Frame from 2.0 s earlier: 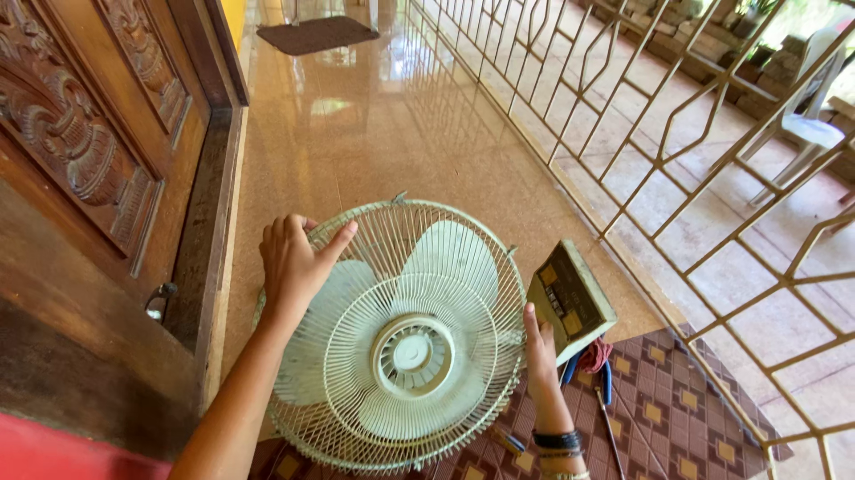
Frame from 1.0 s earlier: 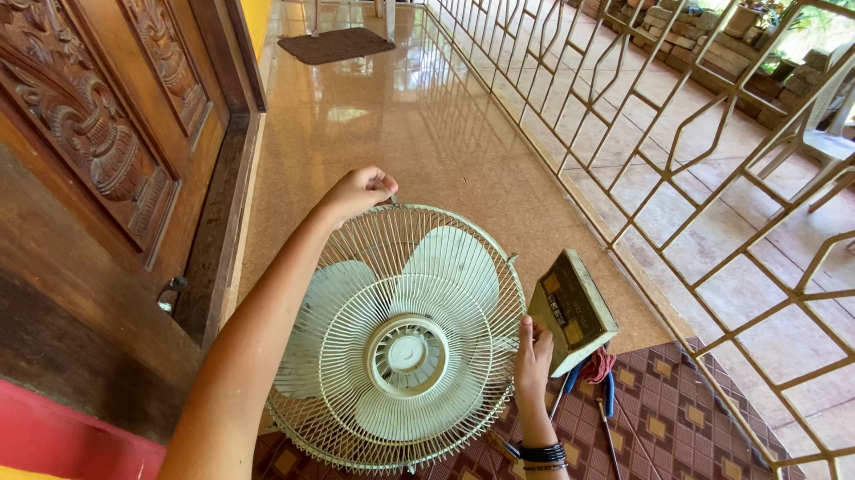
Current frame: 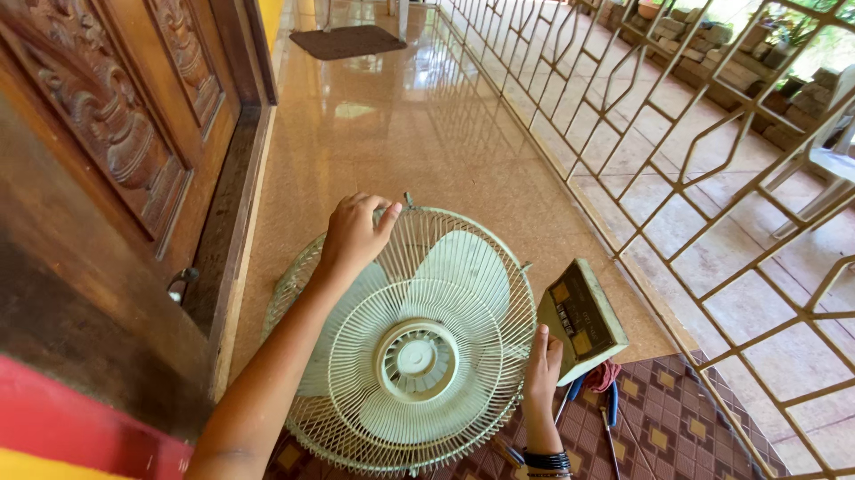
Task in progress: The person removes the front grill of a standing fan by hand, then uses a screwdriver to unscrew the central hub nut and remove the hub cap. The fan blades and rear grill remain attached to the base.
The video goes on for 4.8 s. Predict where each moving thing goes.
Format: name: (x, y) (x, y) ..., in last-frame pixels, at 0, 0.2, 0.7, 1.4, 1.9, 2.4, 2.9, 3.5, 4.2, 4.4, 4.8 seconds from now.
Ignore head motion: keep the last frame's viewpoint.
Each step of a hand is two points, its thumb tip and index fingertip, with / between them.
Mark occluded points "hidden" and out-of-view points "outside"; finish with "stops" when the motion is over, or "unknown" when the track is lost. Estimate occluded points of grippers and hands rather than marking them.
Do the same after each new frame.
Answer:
round wire front fan grill: (405, 341) (407, 335) (398, 327) (405, 319) (409, 299) (402, 294) (399, 281) (391, 284) (396, 285) (397, 286) (397, 302)
left hand: (401, 205)/(385, 208) (324, 195)/(326, 194) (259, 326)/(265, 318) (272, 317)/(272, 310) (278, 318)/(280, 304) (289, 382)/(282, 366) (359, 417)/(368, 408) (347, 409)/(360, 406) (349, 414)/(359, 403) (341, 409)/(356, 405) (274, 390)/(318, 412)
right hand: (546, 328)/(537, 346) (547, 336)/(538, 352) (549, 350)/(537, 353) (534, 367)/(537, 363) (527, 355)/(536, 361) (506, 380)/(488, 375) (443, 419)/(451, 397) (456, 408)/(453, 407) (505, 377)/(505, 355) (512, 375)/(513, 359) (529, 370)/(509, 363)

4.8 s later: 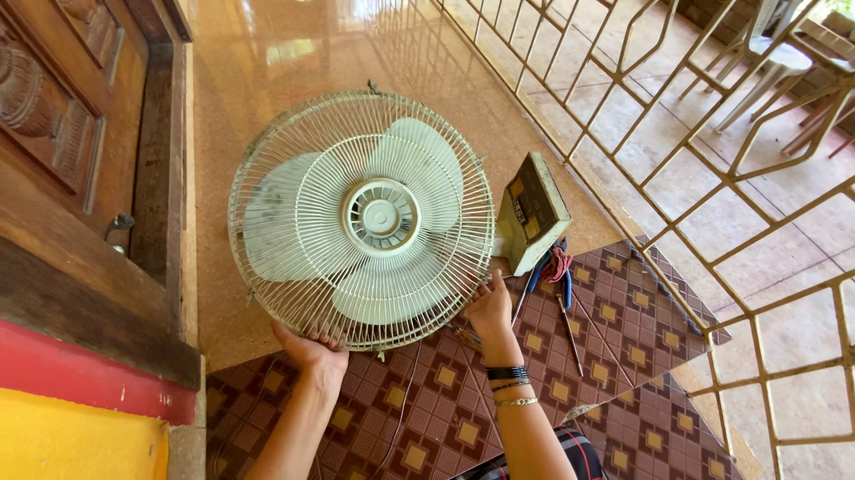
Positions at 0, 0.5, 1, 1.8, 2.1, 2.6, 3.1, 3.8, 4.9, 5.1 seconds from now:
round wire front fan grill: (366, 217) (374, 226) (415, 186) (689, 144) (723, 161) (714, 199) (720, 209) (707, 232) stops
fan body with blades, rear grill and base: (377, 233) (377, 233) (377, 233) (377, 233) (377, 233) (377, 233) (377, 233) (377, 233) (365, 172) (358, 146)
left hand: (264, 317)/(309, 330) (256, 318)/(302, 339) (259, 266)/(300, 302) (536, 168)/(482, 131) (595, 155)/(539, 125) (614, 169)/(574, 144) (636, 169)/(597, 147) (587, 264)/(577, 247) (401, 293)/(414, 276) (401, 265)/(407, 247)
right hand: (498, 274)/(480, 271) (498, 275)/(483, 281) (510, 268)/(496, 253) (712, 315)/(687, 309) (713, 319)/(692, 312) (699, 332)/(682, 327) (678, 339)/(670, 327) (650, 311)/(651, 314) (444, 261)/(459, 232) (435, 235)/(448, 209)

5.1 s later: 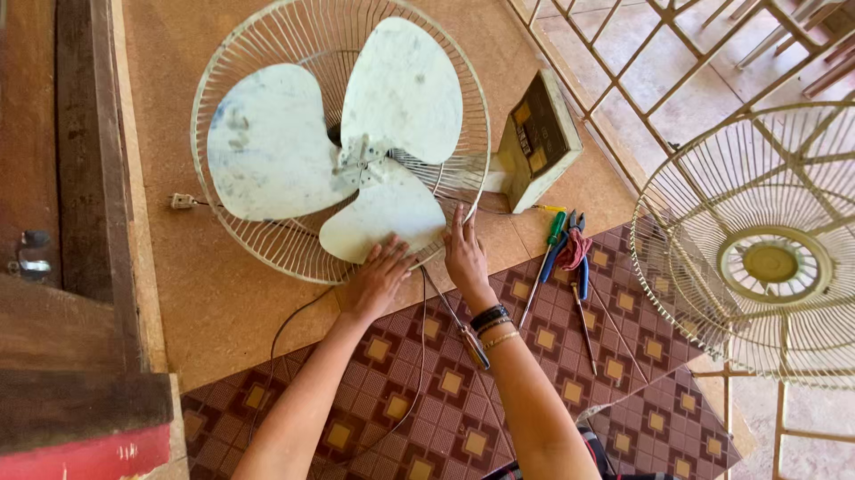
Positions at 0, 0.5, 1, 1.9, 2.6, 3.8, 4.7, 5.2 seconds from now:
round wire front fan grill: (772, 251) (772, 251) (772, 251) (772, 251) (759, 256) (425, 329) (400, 344) (393, 343)
fan body with blades, rear grill and base: (365, 160) (362, 108) (358, 100) (368, 109) stops
dark-handled screwdriver: (458, 325) (458, 325) (458, 325) (514, 300) (523, 326) stops
left hand: (406, 272)/(414, 250) (393, 227)/(402, 209) (392, 215)/(398, 200) (361, 289)/(368, 285) (702, 162)/(659, 130) (315, 289)/(318, 257) (424, 379)/(428, 307) (420, 370)/(429, 311)
right hand: (445, 235)/(463, 205) (429, 195)/(445, 167) (422, 274)/(443, 260) (509, 310)/(520, 310) (854, 398)/(847, 404) (569, 361)/(565, 319) (416, 356)/(428, 313) (416, 355)/(428, 313)

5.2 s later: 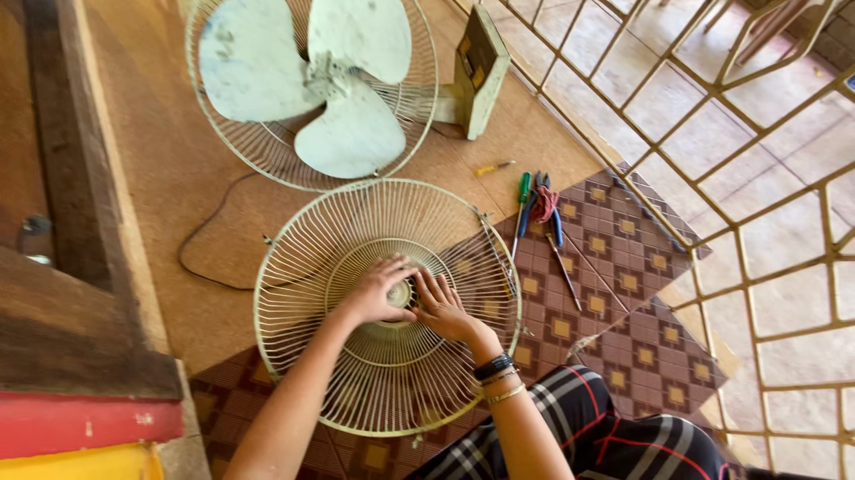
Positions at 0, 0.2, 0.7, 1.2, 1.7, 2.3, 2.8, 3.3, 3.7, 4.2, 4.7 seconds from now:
dark-handled screwdriver: (502, 261) (502, 261) (502, 261) (502, 261) (500, 247) (480, 198) (407, 264) (393, 261) (395, 258) (404, 269) (419, 269)
left hand: (417, 322)/(418, 269) (412, 318)/(416, 277) (412, 316)/(417, 283) (410, 318)/(417, 286) (411, 320)/(417, 288) (418, 312)/(421, 288) (413, 287)/(419, 276) (405, 269)/(412, 267) (413, 276)/(414, 274) (417, 297)/(417, 284) (430, 291)/(432, 285)
right hand: (412, 312)/(418, 274) (416, 313)/(422, 275) (518, 241)/(520, 234) (517, 255)/(525, 252) (519, 256)/(519, 260) (525, 201)/(537, 200) (434, 233)/(444, 231) (424, 235)/(443, 204) (419, 239)/(435, 207) (435, 252)/(437, 220) (438, 259)/(432, 231)

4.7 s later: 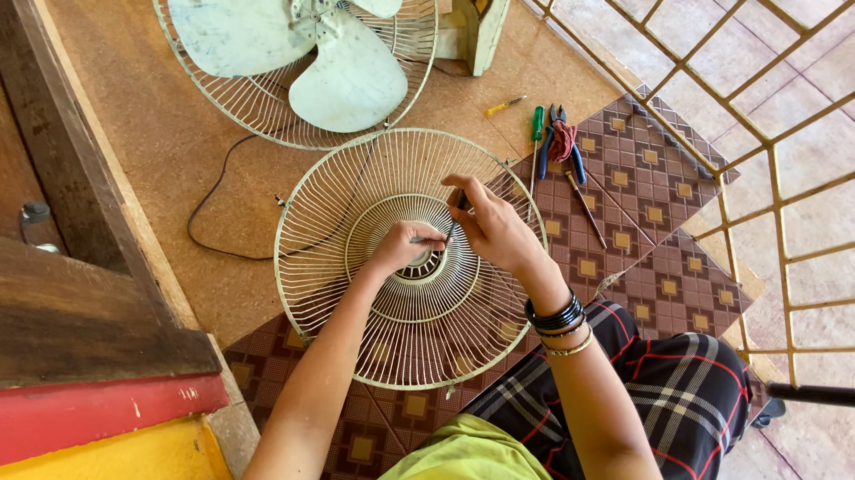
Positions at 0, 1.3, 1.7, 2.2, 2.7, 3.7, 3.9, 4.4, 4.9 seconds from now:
dark-handled screwdriver: (456, 216) (448, 220) (449, 221) (448, 219) (444, 223) (440, 223) (438, 224) (453, 222) (450, 213)
right hand: (456, 211)/(447, 181) (446, 215)/(432, 191) (440, 215)/(425, 185) (448, 210)/(431, 177) (444, 211)/(431, 178) (436, 209)/(432, 196) (437, 214)/(427, 198) (459, 196)/(450, 206) (446, 192)/(449, 200)

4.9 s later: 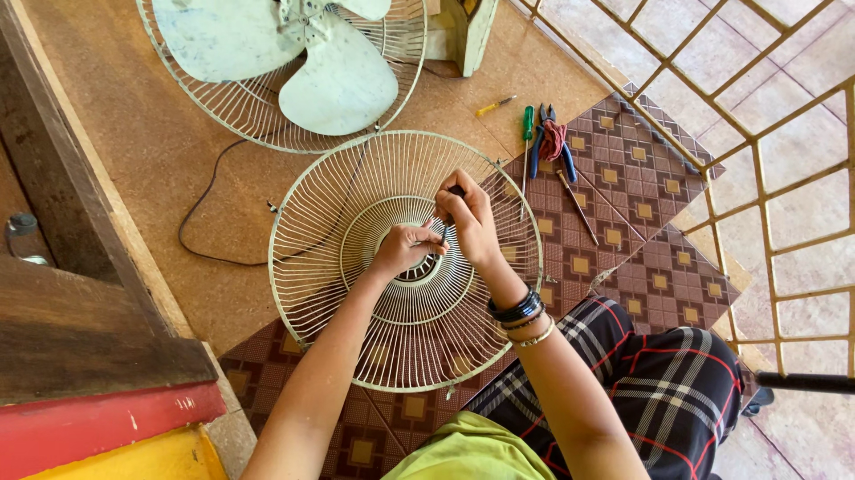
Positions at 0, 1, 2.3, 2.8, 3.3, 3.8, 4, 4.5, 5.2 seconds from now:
dark-handled screwdriver: (449, 213) (444, 227) (443, 236) hidden hidden hidden hidden (445, 236) (445, 235)
right hand: (444, 191)/(447, 200) (444, 170)/(443, 212) (457, 163)/(450, 200) (451, 168)/(448, 203) (460, 168)/(451, 202) (460, 166)/(455, 202) (460, 167)/(450, 200) (479, 178)/(465, 216) (469, 168)/(460, 209)

